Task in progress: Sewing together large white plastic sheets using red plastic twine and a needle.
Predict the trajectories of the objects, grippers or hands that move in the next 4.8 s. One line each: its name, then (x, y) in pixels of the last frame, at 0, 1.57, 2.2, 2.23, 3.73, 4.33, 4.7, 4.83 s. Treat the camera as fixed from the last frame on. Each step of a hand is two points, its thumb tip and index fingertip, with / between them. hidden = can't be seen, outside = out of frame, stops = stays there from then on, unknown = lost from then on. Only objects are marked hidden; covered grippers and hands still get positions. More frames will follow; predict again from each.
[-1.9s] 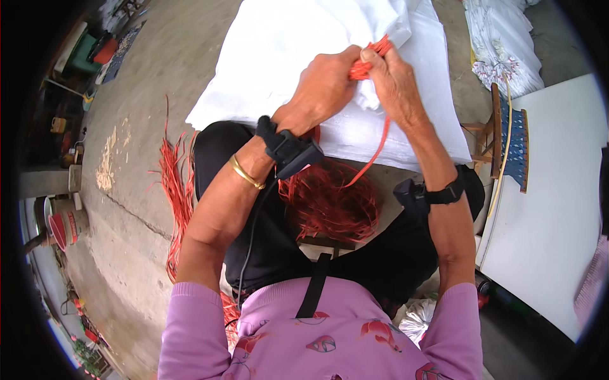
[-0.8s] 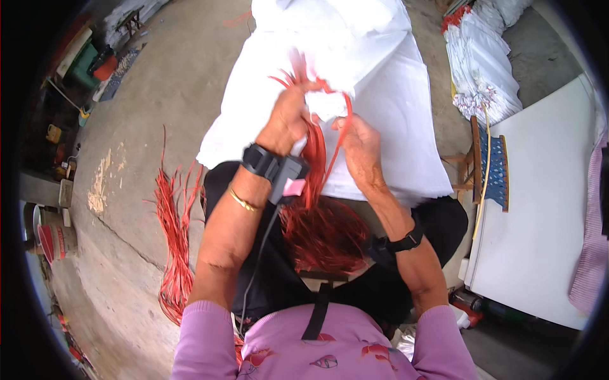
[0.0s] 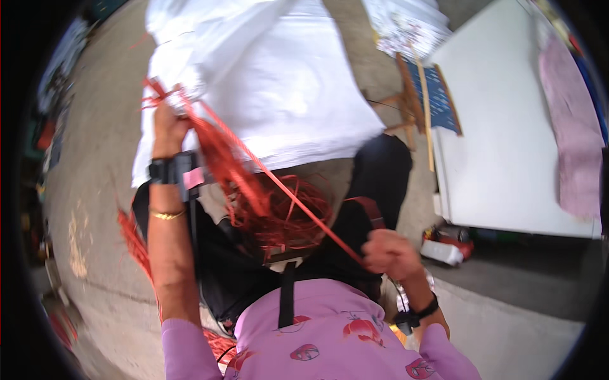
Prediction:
bundle of red plastic twine: (228, 166) (221, 167) (217, 167) (215, 167) (239, 172) (254, 170) (249, 172) (249, 173)
white woven plastic sack: (214, 38) outside outside outside hidden hidden hidden hidden
long bamboo stick: (425, 109) outside outside outside (426, 98) stops
large metal needle: hidden hidden hidden hidden (259, 77) (290, 78) (296, 79) (295, 94)
red twine strand: (276, 180) outside outside stops
red twine strand: hidden hidden hidden hidden (233, 95) (264, 88) (265, 99) (264, 99)
left hand: (181, 86)/(183, 88) (179, 74)/(183, 74) (202, 80)/(207, 81) (199, 82)/(205, 83) (226, 80)/(244, 98) (255, 86)/(270, 101) (254, 94)/(267, 105) (252, 93)/(267, 105)
right hand: (384, 236)/(393, 248) (407, 109)/(396, 113) (318, 20)/(325, 29) (327, 26)/(333, 35) (238, 97)/(245, 93) (275, 89)/(281, 99) (281, 80)/(278, 90) (278, 84)/(274, 95)

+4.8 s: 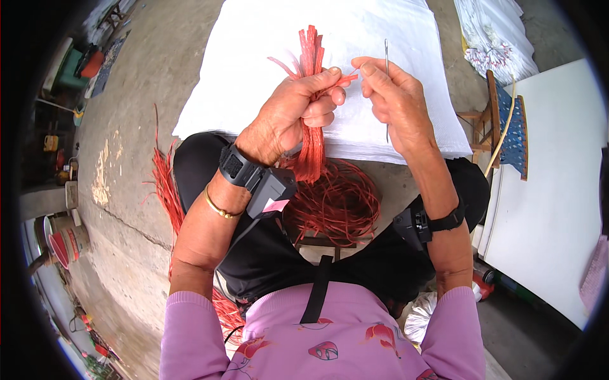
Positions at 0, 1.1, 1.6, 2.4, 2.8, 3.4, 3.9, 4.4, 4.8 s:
bundle of red plastic twine: (310, 157) (306, 151) (306, 154) (313, 150) (313, 153) (332, 182) (341, 182) (349, 202) (360, 209)
white woven plastic sack: (333, 57) (333, 57) (333, 57) (333, 57) (333, 57) (336, 62) (345, 52) (350, 48) (355, 52)
large metal needle: (386, 84) (378, 65) (364, 64) (364, 65) (427, 52) (407, 105) (412, 90) (459, 88) (450, 88)
red twine strand: (348, 78) (350, 66) (347, 62) (369, 102) (379, 123) (405, 159) (401, 163) (422, 166) (419, 168)
left hand: (335, 68)/(350, 86) (343, 73)/(345, 79) (341, 73)/(341, 81) (305, 55)/(319, 61) (321, 56)/(335, 68) (374, 118)/(370, 107) (373, 97)/(360, 91) (409, 107)/(421, 89) (405, 102)/(413, 91)
right hand: (370, 66)/(361, 77) (390, 63)/(373, 83) (378, 69)/(366, 85) (351, 86)/(349, 85) (414, 61)/(385, 83) (423, 110)/(440, 115) (421, 98)/(434, 100) (463, 107)/(468, 100) (453, 106)/(462, 98)

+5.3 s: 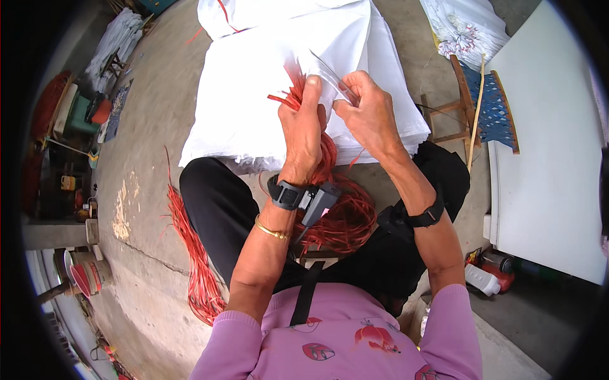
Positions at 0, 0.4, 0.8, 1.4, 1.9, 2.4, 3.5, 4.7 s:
bundle of red plastic twine: (326, 171) (322, 177) (331, 197) (319, 201) (302, 204) (260, 188) (251, 180) (291, 199)
white woven plastic sack: (281, 76) (278, 77) (286, 85) (284, 80) (262, 81) (244, 89) (239, 85) (252, 73)
large metal needle: (333, 73) (345, 88) (356, 103) (338, 103) (308, 85) (282, 94) (266, 98) (263, 82)
red twine strand: (356, 160) (370, 161) (374, 162) (366, 165) (339, 156) (365, 129) (315, 143) (318, 129)
left hand: (323, 83)/(324, 90) (319, 102)/(308, 90) (334, 112)/(336, 93) (289, 113)/(287, 108) (268, 125)/(266, 113) (304, 120)/(301, 107) (281, 112)/(279, 105) (231, 115)/(230, 113)
right hand: (342, 100)/(346, 86) (363, 95)/(378, 109) (360, 97)/(381, 112) (361, 100)/(381, 113) (330, 86)/(347, 112) (302, 98)/(310, 106) (285, 88)/(305, 109) (279, 85)/(293, 96)

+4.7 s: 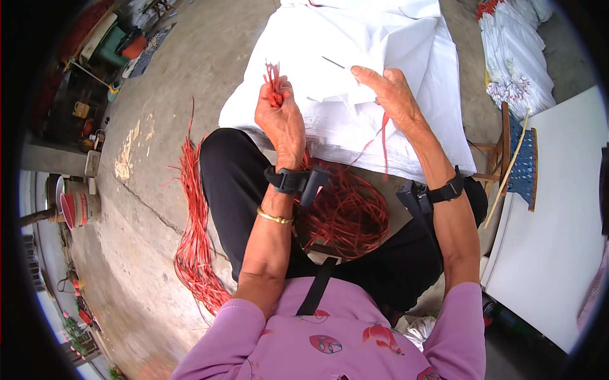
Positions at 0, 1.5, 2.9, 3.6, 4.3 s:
bundle of red plastic twine: (328, 190) (331, 194) (334, 188) (342, 199) (335, 186)
white woven plastic sack: (333, 52) (336, 58) (339, 57) (334, 59) (343, 60)
large metal needle: (339, 65) (342, 70) (339, 70) (347, 87) (351, 75)
left hand: (293, 86)/(292, 84) (311, 95)/(301, 91) (336, 94)/(323, 73) (307, 101)/(308, 90) (348, 83)/(341, 70)
right hand: (357, 74)/(362, 90) (362, 75)/(386, 100) (357, 75)/(365, 94) (355, 88)/(383, 106) (362, 74)/(386, 102)

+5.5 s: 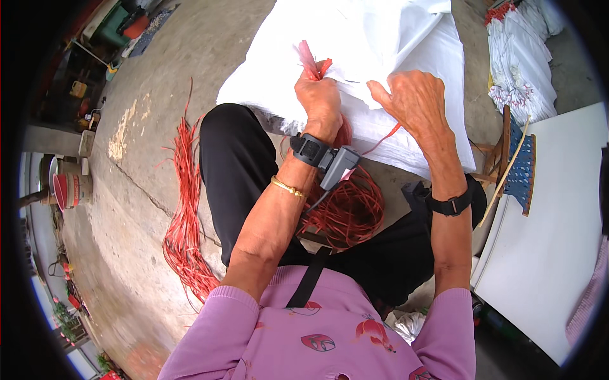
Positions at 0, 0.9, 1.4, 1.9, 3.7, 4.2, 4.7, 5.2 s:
bundle of red plastic twine: (350, 180) (336, 127) (331, 118) (334, 125) (317, 136) (315, 112) stops
white woven plastic sack: (347, 43) (362, 18) (356, 6) (342, 20) (381, 10) outside outside outside
long bamboo stick: (507, 171) (507, 171) (507, 171) (507, 171) (508, 164) (510, 146) (469, 121) (468, 171)
large metal needle: (360, 83) (367, 76) (371, 72) hidden hidden (482, 341) hidden hidden
red twine strand: (388, 135) (382, 103) (371, 88) (357, 85) (391, 149) (389, 109) (429, 92) (414, 110)
left hand: (332, 83)/(332, 67) (359, 55)/(372, 45) (335, 25)/(345, 32) (358, 40)/(358, 51) (317, 49)/(325, 50) (304, 15)/(305, 21) (313, 21)/(316, 21) (323, 2)/(323, 13)
right hand: (378, 84)/(407, 96) (369, 78)/(369, 76) (373, 83)/(379, 86) (378, 72)/(372, 81) (481, 196)/(486, 197) (499, 322)/(493, 313) (486, 289)/(482, 281) (468, 347)/(465, 342)

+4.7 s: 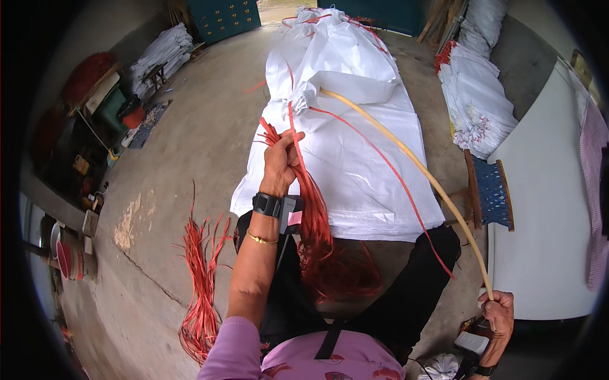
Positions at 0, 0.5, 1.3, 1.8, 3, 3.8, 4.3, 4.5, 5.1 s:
bundle of red plastic twine: (314, 209) (312, 207) (305, 216) (321, 225) (329, 238) (354, 252) (339, 232) (331, 229) (325, 224)
white woven plastic sack: (333, 76) (336, 85) (331, 62) (334, 63) (326, 60) (347, 66) hidden hidden hidden
long bamboo stick: (433, 180) (448, 219) (429, 116) (423, 109) (372, 82) (447, 117) (493, 189) (479, 211) (479, 211)
large metal needle: hidden hidden hidden (473, 235) (418, 156) (478, 237) (503, 224) (480, 222) (354, 210)
red twine strand: (395, 171) (387, 189) (328, 104) (323, 97) (335, 101) (350, 136) stops
left hand: (297, 132)/(299, 131) (302, 116)/(304, 125) (282, 141)/(282, 141) (319, 157)/(326, 160) (352, 174)/(357, 175) (380, 235)/(386, 228) (349, 168)/(358, 174) (328, 162)/(340, 165) (311, 153)/(324, 157)
right hand: (490, 305)/(485, 301) (496, 359)/(493, 357) (474, 188)/(465, 190) (476, 191)/(466, 195) (409, 117)/(403, 124) (487, 196)/(478, 204) (497, 219)/(500, 222) (389, 219)/(391, 222) (343, 219)/(347, 226)

